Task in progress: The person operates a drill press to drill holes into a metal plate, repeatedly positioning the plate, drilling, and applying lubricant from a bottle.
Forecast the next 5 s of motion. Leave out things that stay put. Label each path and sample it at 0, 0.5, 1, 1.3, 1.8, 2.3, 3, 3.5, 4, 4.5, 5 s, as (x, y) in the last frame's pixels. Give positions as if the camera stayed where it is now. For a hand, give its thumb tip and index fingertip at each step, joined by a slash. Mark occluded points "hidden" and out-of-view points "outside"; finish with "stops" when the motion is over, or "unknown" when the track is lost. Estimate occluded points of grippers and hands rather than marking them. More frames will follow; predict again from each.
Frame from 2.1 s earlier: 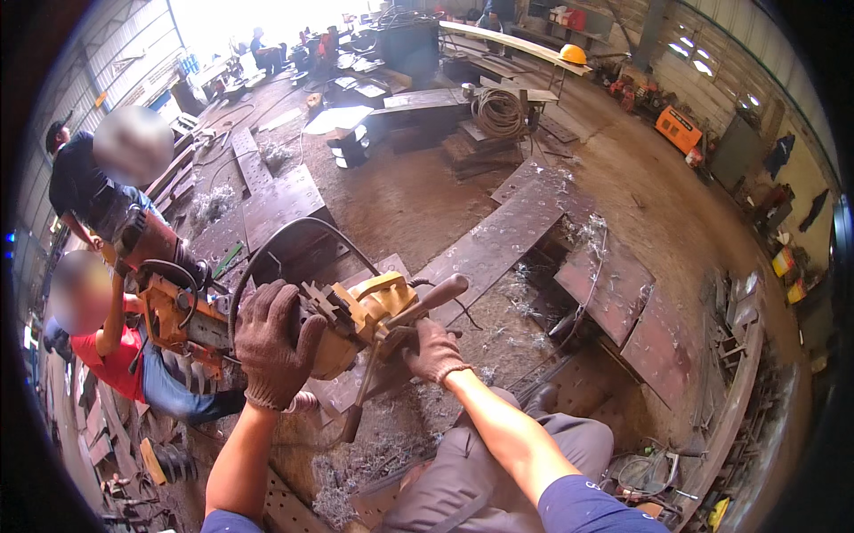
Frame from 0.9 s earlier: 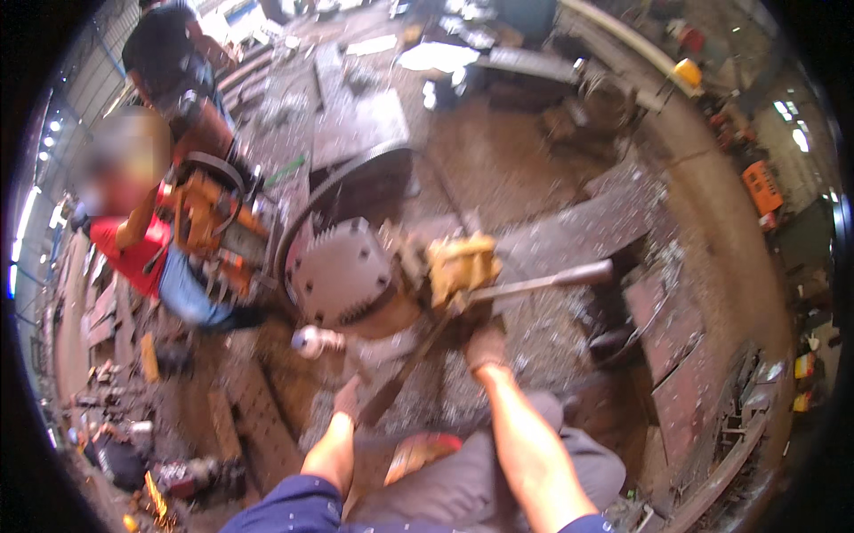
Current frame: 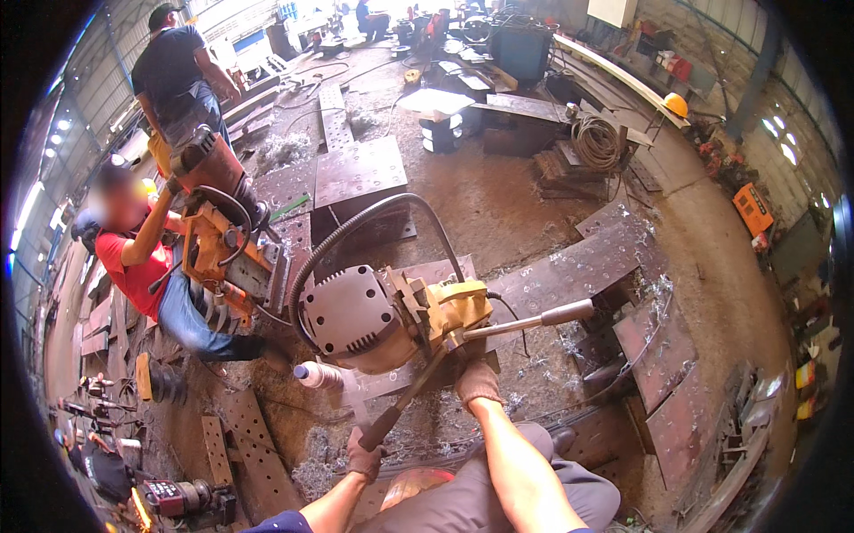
yellow magnetic drill press: (406, 314) (406, 314) (406, 314) (406, 314) (406, 314) (406, 314) (406, 314) (406, 314) (429, 317) (405, 311) (421, 323)
flat metal strip: hidden hidden hidden (372, 453) (399, 391) (354, 413) (355, 407) (345, 387) (341, 393) (334, 403) (334, 403)
left hand: (373, 434)/(374, 435) (413, 435)/(414, 443) (359, 488)/(352, 490) (361, 488)/(360, 491) (403, 413)/(398, 416) (363, 435)/(360, 441) (371, 435)/(369, 438) (350, 408)/(349, 412) (382, 337)/(356, 304) (388, 298)/(355, 265) (404, 313)/(357, 287)
right hand: (462, 371)/(468, 367) (469, 373)/(470, 374) (464, 370)/(472, 371) (471, 371)/(470, 370) (470, 369)/(469, 368) (470, 367)/(467, 366) (468, 369)/(470, 367) (481, 354)/(482, 350) (518, 333)/(524, 331) (513, 368)/(520, 363) (529, 323)/(534, 322)

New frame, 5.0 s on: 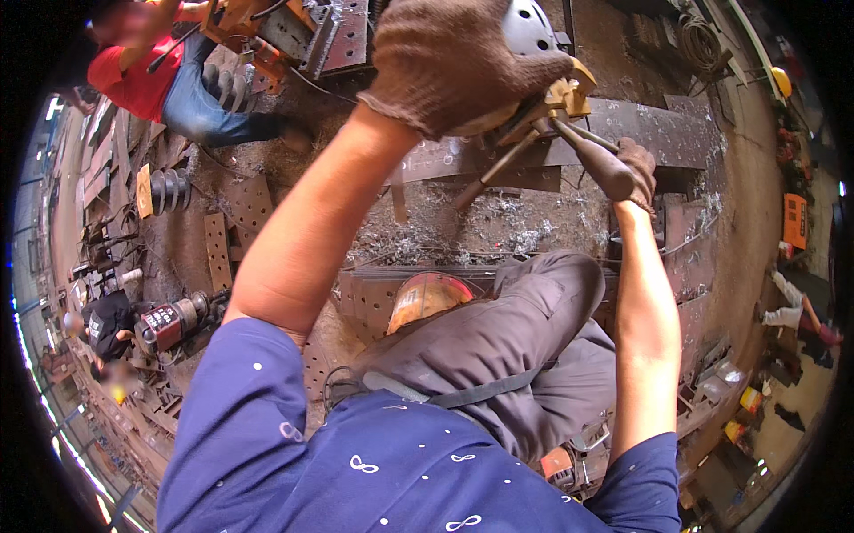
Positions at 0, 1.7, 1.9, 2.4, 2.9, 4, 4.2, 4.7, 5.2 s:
yellow magnetic drill press: (534, 96) (507, 78) (499, 77) (501, 78) (499, 77) stops
left hand: (586, 61)/(510, 9) (530, 33)/outside (522, 36)/(460, 3) (525, 40)/(462, 4) (520, 40)/(465, 8) (519, 43)/(460, 8) (520, 45)/(464, 11) stops
right hand: (620, 152)/(621, 153) (536, 145)/(577, 135) (560, 151)/(561, 143) (607, 130)/(603, 125) (612, 134)/(606, 127) (607, 105)/(616, 109) (607, 105)/(614, 117) (608, 106)/(614, 118) (612, 112)/(662, 153)

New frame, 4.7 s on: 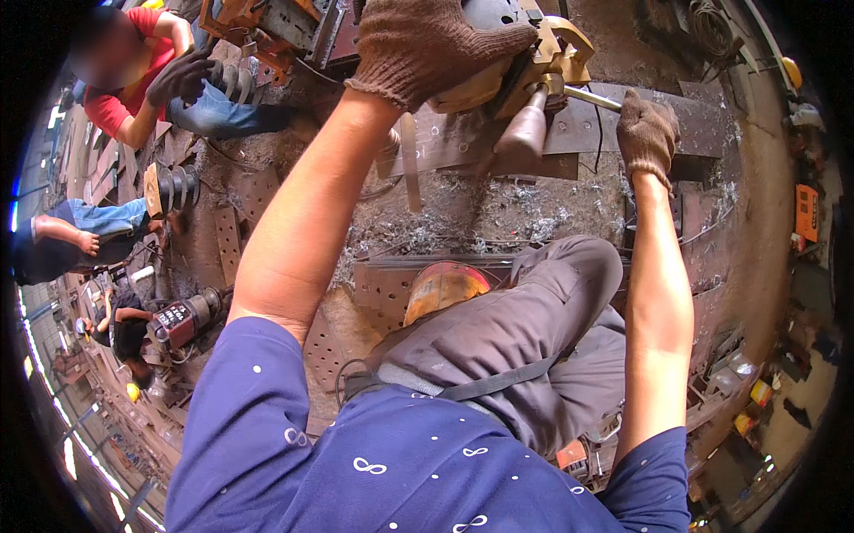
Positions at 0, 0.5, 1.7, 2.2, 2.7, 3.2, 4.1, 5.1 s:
yellow magnetic drill press: (512, 67) (512, 68) (520, 61) (521, 61) (546, 65) (519, 58) (444, 59) (417, 67)
plastic lubricant bottle: (388, 151) (388, 151) (388, 151) (388, 151) (388, 151) (388, 151) (388, 151) (442, 203)
left hand: (542, 28)/outside (545, 33)/outside (539, 32)/outside (519, 38)/outside (526, 35)/outside (527, 34)/outside (289, 127)/(292, 118) (452, 206)/(441, 206)
right hand: (628, 93)/(634, 106) (632, 100)/(682, 143) (610, 80)/(592, 73) (611, 90)/(573, 81) (615, 88)/(597, 87) (579, 107)/(577, 94) (403, 167)/(439, 160) (397, 175)/(420, 152)

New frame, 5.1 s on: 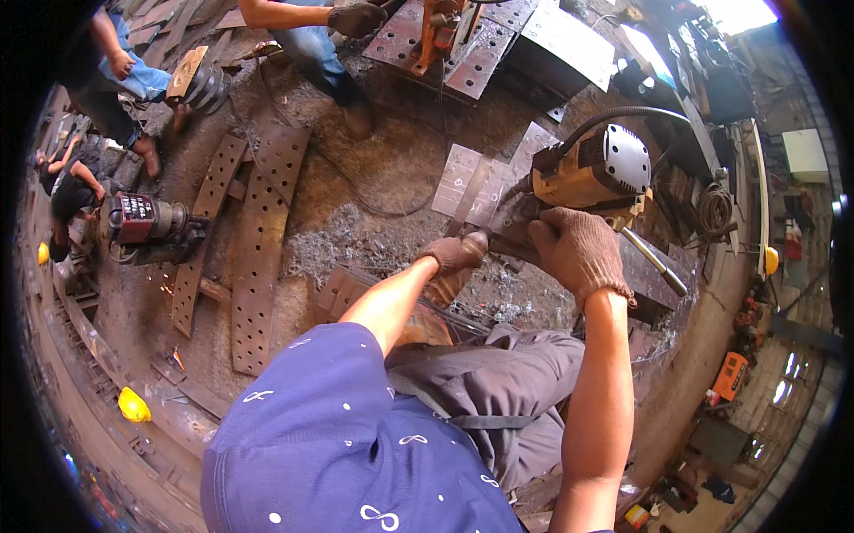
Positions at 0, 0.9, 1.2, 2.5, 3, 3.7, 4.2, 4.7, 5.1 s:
plastic lubricant bottle: (464, 253) (469, 211) (461, 180) stops
left hand: (477, 260)/(460, 254) (479, 229)/(462, 212) (477, 193)/(457, 165) (620, 283)/(619, 261) (623, 288)/(619, 265) stops
right hand: (535, 231)/(544, 223) (539, 221)/(546, 223) (536, 224)/(544, 218) (533, 223)/(544, 225) (535, 217)/(536, 213) (532, 210)/(527, 204) (530, 213)/(524, 207) (527, 214)/(524, 209) (528, 217)/(527, 214)

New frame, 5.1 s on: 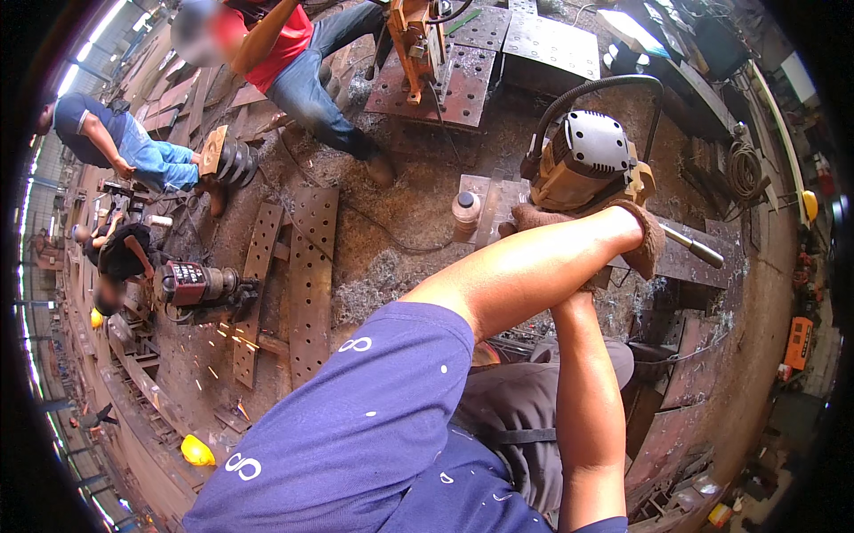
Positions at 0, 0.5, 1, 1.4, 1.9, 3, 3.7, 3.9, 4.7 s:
yellow magnetic drill press: (583, 168) (582, 168) (604, 182) (612, 188) (595, 181) (585, 171) (540, 158) stops
flat metal strip: (487, 211) (487, 211) (487, 211) (487, 211) (487, 211) (487, 211) (464, 227) (492, 223) (505, 285)
left hand: (643, 276)/(634, 253) (641, 274)/(630, 251) (653, 129)/(644, 108) (629, 164)/(623, 113) (636, 159)/(630, 94) (610, 154)/(592, 109) (471, 256)/(464, 263) (491, 257)/(487, 259) (472, 305)/(458, 307)
right hand: (514, 229)/(515, 227) (508, 236)/(517, 237) (595, 193)/(593, 180) (677, 252)/(691, 229) (605, 253)/(612, 241) (671, 251)/(674, 235) (607, 250)/(606, 247) stops

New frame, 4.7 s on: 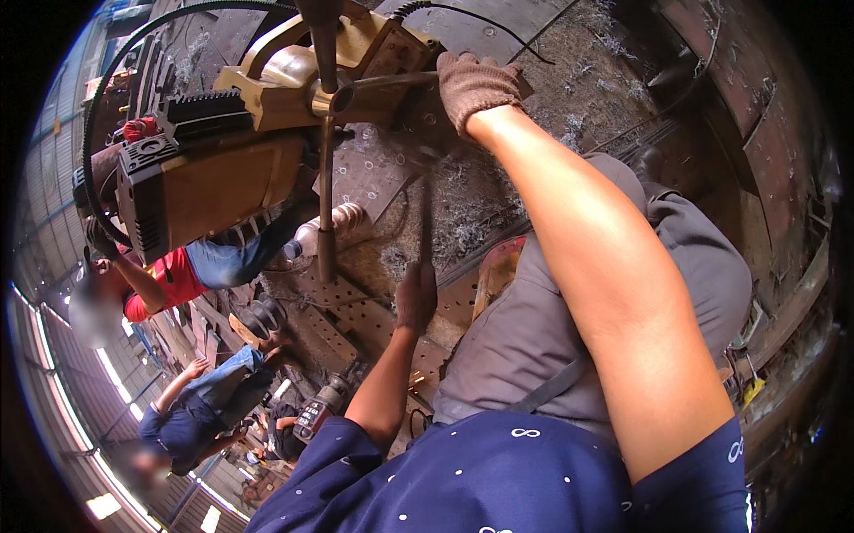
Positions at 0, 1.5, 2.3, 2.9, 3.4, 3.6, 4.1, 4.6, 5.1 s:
yellow magnetic drill press: (274, 136) (282, 131) (288, 124) (297, 96) (276, 105) (304, 108) (296, 128) (317, 125) (338, 107)
flat metal strip: (427, 224) (399, 200) (358, 220) stops
left hand: (430, 264)/(428, 272) (435, 242)/(434, 250) (393, 235)/(400, 236) (174, 154)/(120, 149) (195, 142)/(142, 113) (222, 151)/(156, 151) (215, 198)/(142, 167) (243, 197)/(152, 183) (278, 189)/(186, 184)
right hand: (457, 81)/(455, 64) (462, 76)/(461, 64) (467, 79)/(465, 67) (494, 22)/(490, 19) (509, 67)/(504, 66) (505, 9)/outside (512, 47)/(508, 36) (447, 81)/(485, 15) (477, 31)/(479, 26)

